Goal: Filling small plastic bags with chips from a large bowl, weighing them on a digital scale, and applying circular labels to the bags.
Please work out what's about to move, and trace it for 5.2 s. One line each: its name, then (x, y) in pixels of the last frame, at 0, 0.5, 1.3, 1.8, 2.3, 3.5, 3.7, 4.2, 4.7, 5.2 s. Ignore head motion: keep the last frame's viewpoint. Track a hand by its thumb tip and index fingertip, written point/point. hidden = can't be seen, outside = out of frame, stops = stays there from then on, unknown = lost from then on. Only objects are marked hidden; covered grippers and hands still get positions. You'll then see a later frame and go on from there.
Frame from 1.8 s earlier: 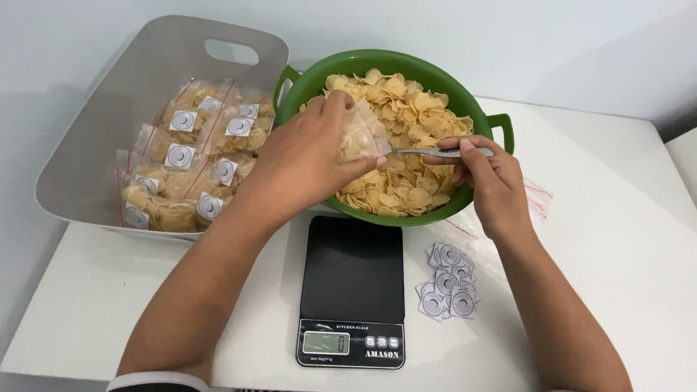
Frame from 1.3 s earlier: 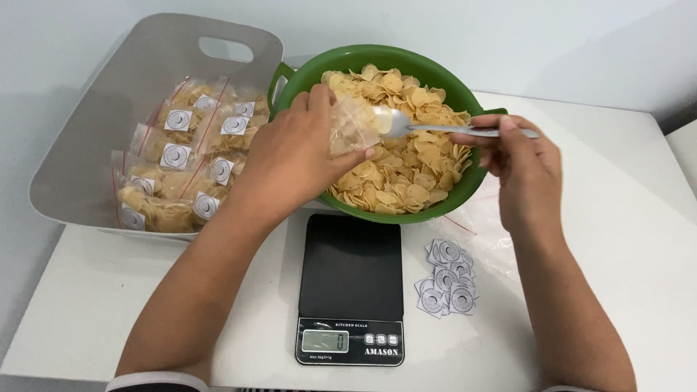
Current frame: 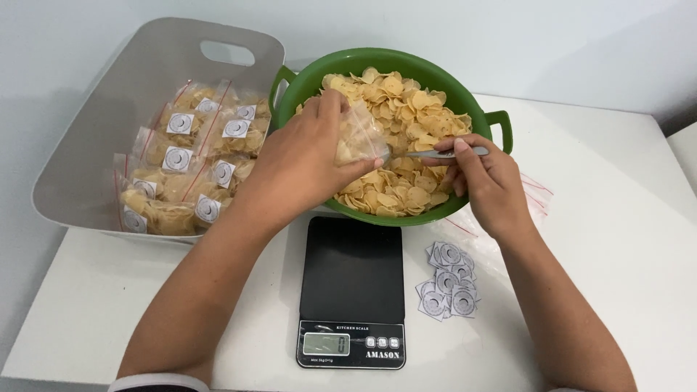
metal spoon: (425, 155) (434, 141) (465, 130) (494, 145) (446, 145) (442, 146) (454, 145) (420, 159) (426, 149) (476, 126)
small clear zip bag of chips: (357, 138) (355, 140) (352, 140) (359, 150) (357, 152) (352, 148) (353, 149) (352, 146) stops
left hand: (378, 167)/(345, 120) (380, 167)/(342, 126) (376, 169)/(338, 128) (379, 181)/(345, 133) (376, 182)/(344, 134) (374, 178)/(343, 134) (375, 177)/(343, 133) (374, 176)/(342, 132) (376, 165)/(338, 125) (373, 171)/(337, 124)
right hand: (459, 142)/(438, 149) (477, 126)/(452, 134) (532, 136)/(498, 134) (536, 135)/(506, 144) (491, 123)/(460, 139) (486, 122)/(460, 135) (509, 116)/(477, 133) (456, 142)/(431, 151) (468, 134)/(440, 138) (547, 112)/(507, 123)

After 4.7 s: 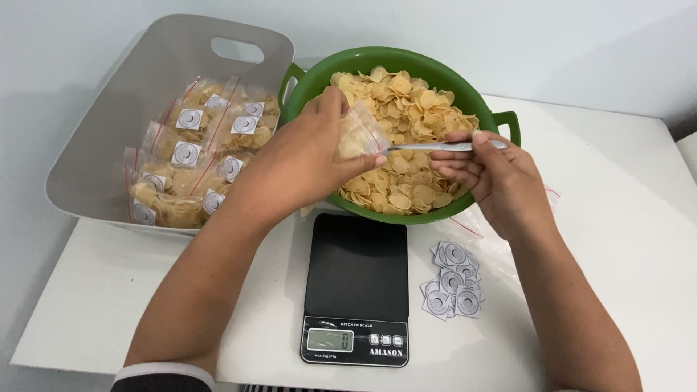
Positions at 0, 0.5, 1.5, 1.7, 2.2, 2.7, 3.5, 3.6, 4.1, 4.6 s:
metal spoon: (433, 147) (485, 125) (441, 167) (474, 149) (448, 147) (461, 137) (464, 147) (461, 151) (462, 138) (456, 147)
right hand: (476, 133)/(447, 137) (558, 111)/(516, 122) (479, 163)/(456, 165) (526, 130)/(492, 144) (482, 130)/(459, 143) (513, 118)/(483, 129) (531, 139)/(492, 146) (529, 153)/(492, 151) (498, 128)/(474, 134) (498, 123)/(471, 137)

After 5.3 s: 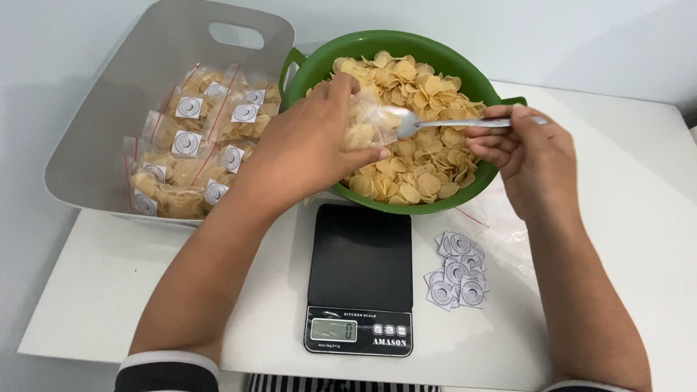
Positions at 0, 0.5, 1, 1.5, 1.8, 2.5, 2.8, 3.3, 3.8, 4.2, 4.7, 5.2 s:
metal spoon: (460, 123) (473, 117) (455, 129) (448, 127) (443, 132) (486, 110) (472, 118) (511, 107) (478, 119) (429, 185) (406, 189) (406, 189)
small clear zip bag of chips: (366, 124) (369, 128) (367, 126) (366, 126) (365, 123) (368, 125) (371, 121) (370, 115) (358, 95) (374, 196) (368, 264) (350, 267)
left hand: (384, 155)/(353, 100) (387, 158)/(355, 105) (385, 155)/(354, 102) (385, 155)/(353, 102) (386, 154)/(353, 103) (389, 154)/(356, 105) (389, 151)/(357, 108) (391, 142)/(359, 100) (396, 94)/(364, 33) (408, 176)/(399, 132) (374, 283)/(362, 228) (303, 302)/(306, 234)
right hand: (514, 110)/(485, 115) (549, 120)/(509, 114) (494, 112)/(467, 123) (495, 112)/(466, 120) (490, 117)/(461, 123) (556, 97)/(520, 105) (547, 112)/(504, 115) (614, 113)/(561, 113) (525, 126)/(510, 124) (439, 202)/(450, 185) (380, 292)/(386, 232) (446, 252)/(440, 246)

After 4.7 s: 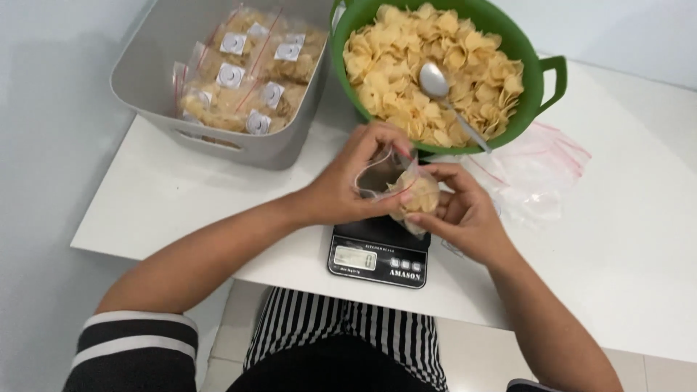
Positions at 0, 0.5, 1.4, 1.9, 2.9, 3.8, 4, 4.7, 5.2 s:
small clear zip bag of chips: (403, 191) (385, 193) (385, 189) (385, 190) (380, 192) (388, 193) (384, 193) stops
left hand: (411, 201)/(405, 150) (339, 221)/(348, 160) (344, 216)/(356, 197) (345, 213)/(356, 195) (356, 197)/(365, 184) (356, 183)/(359, 183) (362, 213)/(364, 156) (340, 183)/(356, 139) (347, 200)/(365, 165)
right hand: (408, 222)/(419, 168) (472, 193)/(465, 191) (453, 204)/(454, 218) (445, 210)/(446, 221) (402, 217)/(422, 175) (427, 207)/(453, 211) (426, 219)/(441, 203) (457, 189)/(460, 187) (457, 191)/(459, 191)

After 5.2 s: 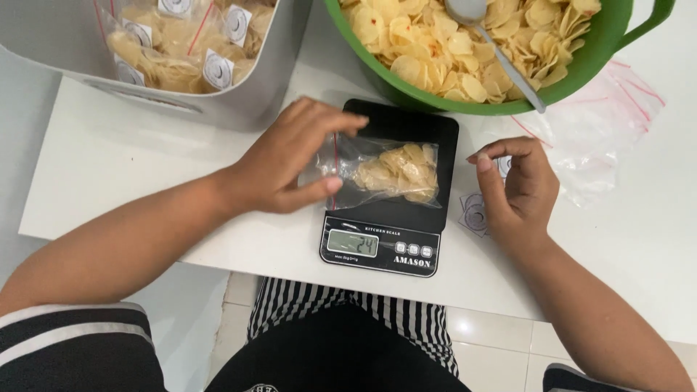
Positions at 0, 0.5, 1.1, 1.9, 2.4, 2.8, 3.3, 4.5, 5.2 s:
metal spoon: (497, 50) (497, 50) (497, 50) (497, 50) (505, 64) (488, 28) (542, 10) outside (533, 28)
small clear zip bag of chips: (383, 172) (391, 182) (415, 170) (485, 79) (447, 78) outside outside (457, 26) (441, 11)
left hand: (337, 177)/(362, 124) (340, 178)/(355, 173) (427, 132)/(449, 109) (503, 198)/(534, 16) (509, 111)/outside outside (466, 10)/outside (458, 50)/outside (469, 64)/outside
right hand: (485, 157)/(487, 156) (472, 179)/(472, 173) (409, 213)/(419, 166) (511, 120)/(499, 78) (487, 111)/(508, 81) (519, 81)/(505, 73) (577, 17)/outside outside/(630, 0) outside/(534, 20)

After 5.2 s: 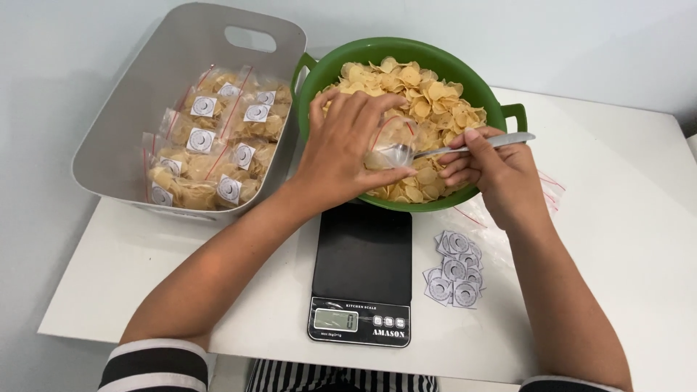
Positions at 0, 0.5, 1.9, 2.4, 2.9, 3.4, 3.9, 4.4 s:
metal spoon: (452, 149) (516, 136) (505, 137) (528, 144) (473, 153) (509, 135) (528, 133) (535, 126)
small clear zip bag of chips: (389, 147) (389, 126) (390, 144) (392, 139) stops
left hand: (412, 175)/(403, 100) (390, 158)/(386, 77) (391, 168)/(403, 90) (406, 160)/(398, 94) (404, 160)/(400, 96) (398, 164)/(402, 98) (404, 168)/(403, 101) (396, 170)/(402, 102)
right hand: (471, 130)/(451, 145) (548, 102)/(521, 130) (541, 117)/(521, 135) (566, 107)/(524, 138) (483, 124)/(466, 153) (546, 100)/(516, 128) (576, 100)/(540, 128) (581, 110)/(549, 120)

